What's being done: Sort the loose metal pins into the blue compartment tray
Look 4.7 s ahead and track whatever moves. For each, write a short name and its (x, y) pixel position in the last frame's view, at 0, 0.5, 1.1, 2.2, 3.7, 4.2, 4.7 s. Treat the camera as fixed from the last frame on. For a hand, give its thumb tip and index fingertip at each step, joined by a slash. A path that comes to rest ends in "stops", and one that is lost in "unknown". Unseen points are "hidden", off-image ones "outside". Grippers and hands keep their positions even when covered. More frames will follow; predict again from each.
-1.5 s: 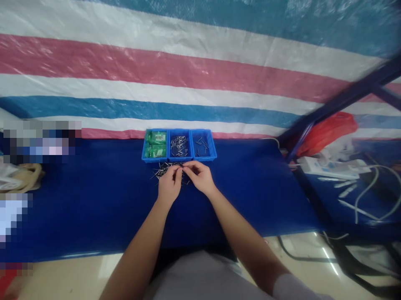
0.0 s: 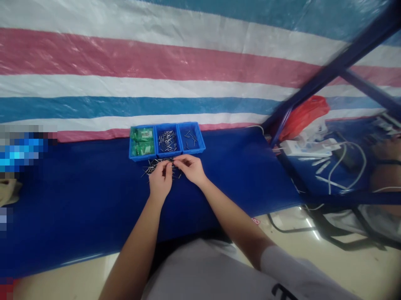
left hand: (170, 165)/(170, 163) (172, 166)/(172, 163) (171, 166)/(171, 163) (167, 165)/(170, 172) (169, 169)/(172, 165) stops

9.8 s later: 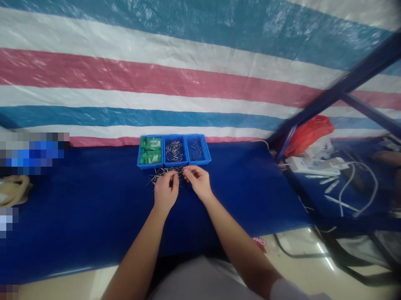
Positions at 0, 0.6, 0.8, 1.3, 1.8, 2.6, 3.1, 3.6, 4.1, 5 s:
right hand: (185, 170)/(184, 169) (183, 172)/(182, 171) (184, 171)/(183, 170) (183, 172)/(182, 171) (181, 173)/(181, 172) (182, 173)/(181, 172) (183, 172)/(182, 171) (182, 172)/(182, 170) (183, 173)/(182, 171) (177, 178)/(176, 175)

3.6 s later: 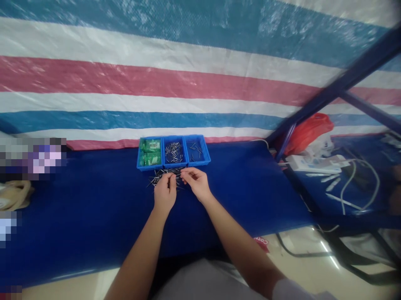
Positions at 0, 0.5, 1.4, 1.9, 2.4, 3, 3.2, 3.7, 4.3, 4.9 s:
thin metal pin: hidden hidden (175, 178) (181, 174) (178, 176) (182, 174) (182, 173) (185, 170) hidden hidden
right hand: (182, 174)/(181, 172) (182, 174)/(181, 172) (176, 179)/(175, 176) (182, 173)/(183, 175) (179, 175)/(179, 176) (184, 171)/(183, 171) (184, 171)/(183, 171) (187, 170)/(186, 166) (179, 182)/(173, 180) (181, 180)/(174, 181)

